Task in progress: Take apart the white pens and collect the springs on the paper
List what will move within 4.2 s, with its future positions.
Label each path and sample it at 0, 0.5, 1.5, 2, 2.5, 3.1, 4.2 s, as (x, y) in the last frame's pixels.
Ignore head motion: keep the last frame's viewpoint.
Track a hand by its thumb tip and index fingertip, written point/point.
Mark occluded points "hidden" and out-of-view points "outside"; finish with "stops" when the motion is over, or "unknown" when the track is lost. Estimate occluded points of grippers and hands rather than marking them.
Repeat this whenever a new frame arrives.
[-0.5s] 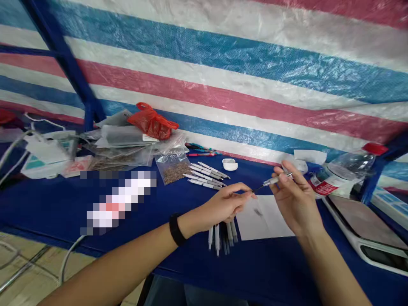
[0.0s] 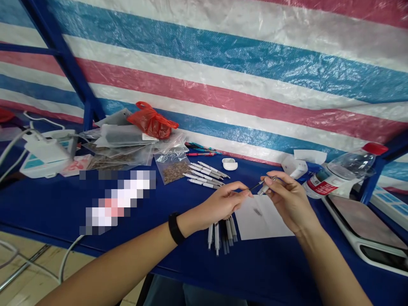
white pen barrel: (237, 195) (228, 186) (230, 182) (195, 211) (203, 214) (204, 218) (205, 214)
grey pen grip with silver tip: (266, 186) (263, 208) (278, 181) (236, 210) (248, 205) (233, 225) (237, 227)
black ink refill: (252, 188) (243, 178) (260, 181) (227, 226) stops
small metal spring: (261, 183) (259, 209) (258, 212) hidden hidden hidden hidden
left hand: (249, 191)/(251, 200) (237, 183)/(236, 190) (234, 184)/(233, 188) (212, 197)/(208, 199) (216, 202)/(210, 201) (220, 202)/(211, 202) (197, 186)/(200, 184)
right hand: (267, 178)/(269, 175) (254, 209)/(258, 211) (279, 171)/(277, 175) (226, 199)/(227, 202) (236, 215)/(238, 207) (232, 233)/(227, 215) (238, 204)/(239, 204)

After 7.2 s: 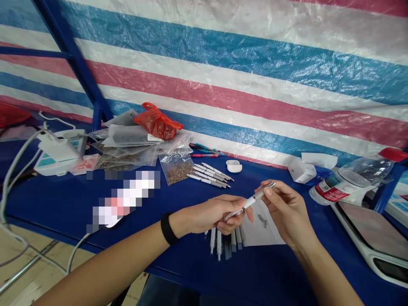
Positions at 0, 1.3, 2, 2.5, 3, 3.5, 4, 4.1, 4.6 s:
white pen barrel: (241, 208) (245, 201) (236, 201) (233, 202) (234, 200) (234, 200) (231, 198) (223, 190) (204, 214)
grey pen grip with silver tip: (265, 190) (262, 191) (287, 186) (279, 188) (264, 214) (270, 203) (265, 190) (285, 187) (242, 209)
black ink refill: hidden hidden (253, 194) (250, 193) (250, 192) (250, 192) (250, 192) (272, 190) (220, 257)
left hand: (249, 202)/(248, 221) (255, 200)/(247, 207) (248, 201)/(250, 211) (243, 198)/(245, 209) (244, 197)/(247, 209) (243, 197)/(245, 209) (240, 199)/(237, 208) (226, 192)/(224, 198) (212, 195)/(208, 201)
right hand: (265, 189)/(264, 186) (256, 194)/(254, 176) (288, 178)/(288, 179) (273, 184)/(280, 182) (256, 219)/(261, 215) (258, 201)/(264, 201) (267, 181)/(268, 186) (284, 177)/(289, 186) (233, 203)/(234, 204)

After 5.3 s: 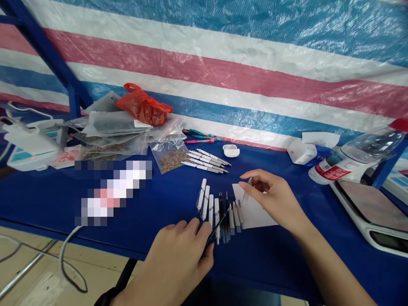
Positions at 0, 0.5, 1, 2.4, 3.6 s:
grey pen grip with silver tip: (247, 191) (243, 193) (240, 212) stops
black ink refill: (219, 224) (227, 213) (222, 216) stops
left hand: (198, 240)/(200, 248) (220, 227)/(218, 241) (195, 198)/(185, 209) (197, 162)/(194, 169) (197, 162)/(194, 168)
right hand: (239, 181)/(240, 182) (234, 189)/(235, 190) (222, 199)/(224, 199) (242, 204)/(241, 205) (251, 208)/(251, 210)

